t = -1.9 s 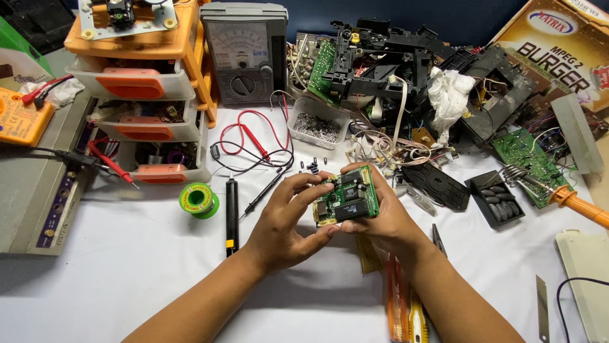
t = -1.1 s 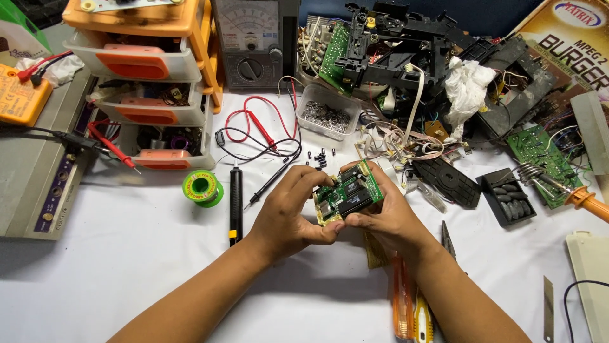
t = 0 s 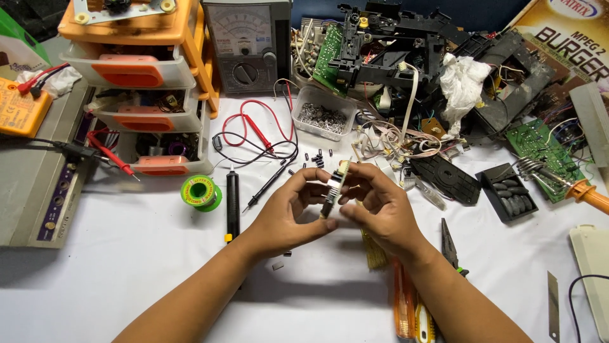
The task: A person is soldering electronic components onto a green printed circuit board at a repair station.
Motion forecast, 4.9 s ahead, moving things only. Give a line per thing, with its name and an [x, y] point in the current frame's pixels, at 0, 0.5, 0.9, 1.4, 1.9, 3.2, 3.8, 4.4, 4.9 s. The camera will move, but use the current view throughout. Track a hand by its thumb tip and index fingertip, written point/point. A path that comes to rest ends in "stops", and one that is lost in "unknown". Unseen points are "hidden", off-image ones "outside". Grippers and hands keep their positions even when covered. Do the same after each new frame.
small green circuit board: [335, 190] [328, 185] [322, 185] [317, 177] [316, 178] [301, 184] [283, 172] stops
orange-handled soldering iron: [587, 194] [587, 194] [587, 194] [587, 194] [587, 194] [587, 194] [587, 194] [582, 190] [540, 192]
left hand: [340, 228]/[331, 185] [325, 213]/[332, 190] [320, 193]/[326, 195] [317, 180]/[323, 183] [316, 180]/[319, 179] [308, 172]/[322, 167] [285, 157]/[294, 154] [283, 155]/[295, 152] [281, 153]/[295, 148]
right hand: [341, 210]/[347, 169] [348, 188]/[346, 163] [347, 186]/[344, 164] [346, 188]/[342, 168] [342, 193]/[340, 170] [336, 196]/[330, 174] [554, 209]/[538, 220] outside/[598, 194] unknown

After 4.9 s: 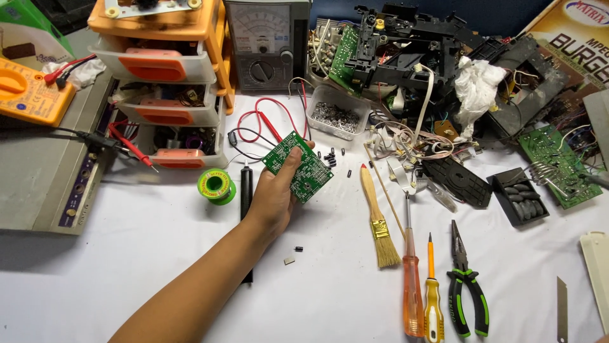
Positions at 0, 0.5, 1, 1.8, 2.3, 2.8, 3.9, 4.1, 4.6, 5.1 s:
small green circuit board: [298, 167] [299, 169] [305, 174] [313, 180] [311, 178] [310, 178] [313, 182] stops
orange-handled soldering iron: [553, 199] [501, 200] [433, 200] [419, 210] [422, 210] [425, 210] [417, 212] stops
left hand: [300, 151]/[313, 147] [298, 150]/[311, 153] [308, 155]/[319, 162] [320, 162]/[321, 181] [317, 162]/[316, 180] [316, 161]/[316, 179] [321, 164]/[313, 188] [321, 165]/[312, 188] [323, 168]/[317, 189] [323, 170]/[319, 184]

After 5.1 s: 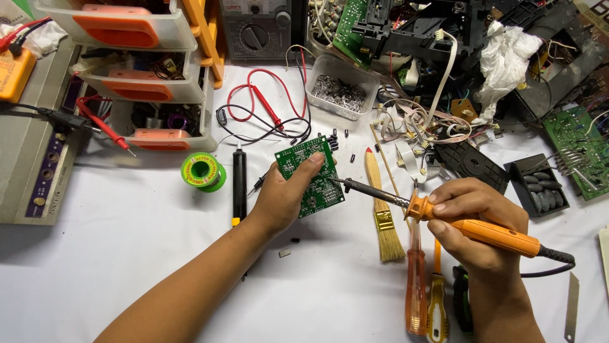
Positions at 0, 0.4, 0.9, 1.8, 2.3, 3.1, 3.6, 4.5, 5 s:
small green circuit board: [310, 176] [309, 175] [309, 174] [309, 167] [322, 171] [318, 165] [319, 166] [319, 169] [319, 171]
orange-handled soldering iron: [429, 211] [427, 211] [429, 210] [476, 173] [436, 179] [454, 200] [437, 210] [427, 206] [431, 206]
left hand: [321, 157]/[317, 174] [319, 156]/[323, 172] [316, 153]/[324, 170] [314, 150]/[324, 161] [326, 158]/[325, 168] [319, 150]/[317, 164] [318, 148]/[306, 172] [319, 150]/[307, 174] [321, 152]/[311, 174]
right hand: [433, 223]/[440, 215] [432, 223]/[437, 214] [434, 221]/[444, 212] [489, 203]/[490, 181] [421, 210]/[427, 199] [480, 216]/[466, 196] [461, 218]/[450, 207] [448, 214]/[437, 201] [451, 212]/[439, 202]

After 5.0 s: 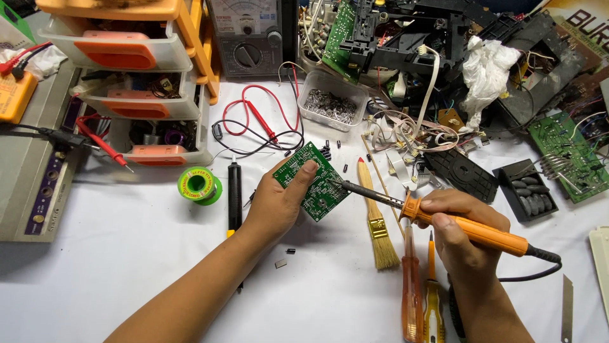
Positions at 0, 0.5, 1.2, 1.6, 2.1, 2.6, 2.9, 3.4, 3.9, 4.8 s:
small green circuit board: [311, 181] [312, 182] [315, 187] [312, 183] [312, 182] [314, 187] [319, 196] [322, 208] [323, 213] [310, 188]
orange-handled soldering iron: [421, 212] [419, 210] [425, 211] [418, 210] [417, 211] [421, 215] [430, 217] [431, 222] [433, 223] [423, 187]
left hand: [312, 163]/[304, 184] [314, 163]/[308, 183] [319, 168]/[309, 188] [313, 162]/[314, 175] [312, 162]/[317, 175] [316, 165]/[315, 180] [325, 174]/[315, 197] [332, 188]/[322, 205] [336, 193]/[313, 209] [318, 165]/[320, 177]
right hand: [440, 217]/[428, 208] [437, 213]/[426, 207] [444, 215]/[433, 208] [437, 216]/[425, 207] [435, 217]/[423, 208] [439, 220]/[428, 212] [450, 223]/[437, 213] [452, 226]/[439, 217] [454, 226]/[440, 219] [444, 187]/[430, 183]

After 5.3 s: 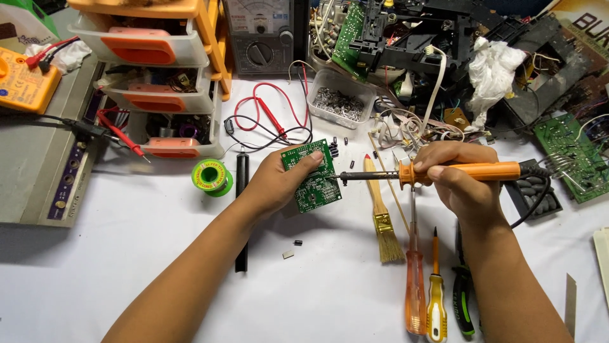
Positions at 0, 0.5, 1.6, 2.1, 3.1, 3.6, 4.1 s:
small green circuit board: [311, 176] [312, 180] [314, 185] [315, 185] [315, 182] [305, 167] [339, 185]
orange-handled soldering iron: [416, 174] [417, 183] [418, 186] [418, 186] [420, 185] [456, 148] [412, 153]
left hand: [320, 155]/[316, 171] [322, 159]/[321, 174] [325, 165]/[312, 181] [326, 164]/[309, 181] [325, 161]/[313, 177] [311, 146]/[312, 157] [341, 189]/[352, 176]
right hand: [435, 173]/[422, 168] [436, 184]/[424, 179] [437, 189]/[424, 183] [438, 188]/[425, 182] [441, 185]/[427, 180] [487, 154]/[470, 150] [401, 190]/[417, 163]

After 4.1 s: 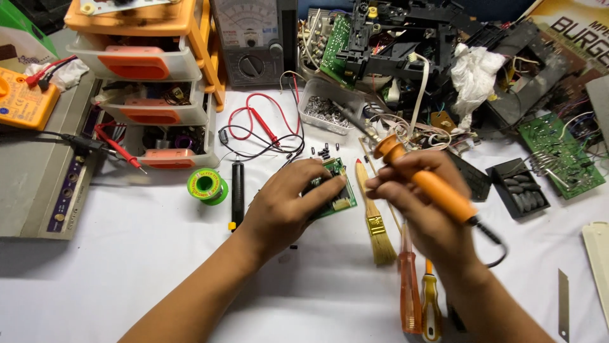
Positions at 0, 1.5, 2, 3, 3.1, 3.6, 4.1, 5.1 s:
small green circuit board: [328, 189] [324, 187] [326, 188] [330, 197] [328, 199] [318, 192] [310, 183] [316, 189]
orange-handled soldering iron: [396, 155] [389, 172] [385, 173] [388, 172] [388, 172] [397, 171] [466, 177] [429, 206]
left hand: [331, 192]/[339, 179] [337, 197]/[331, 193] [342, 172]/[334, 199] [329, 206]/[320, 160] [329, 204]/[319, 167] [330, 203]/[308, 166] [318, 199]/[301, 157] [324, 205]/[309, 163]
right hand: [387, 191]/[401, 165] [370, 206]/[390, 185] [362, 204]/[386, 181] [368, 202]/[395, 175] [367, 205]/[393, 176] [385, 197]/[400, 176] [498, 197]/[482, 177] [443, 196]/[434, 198]

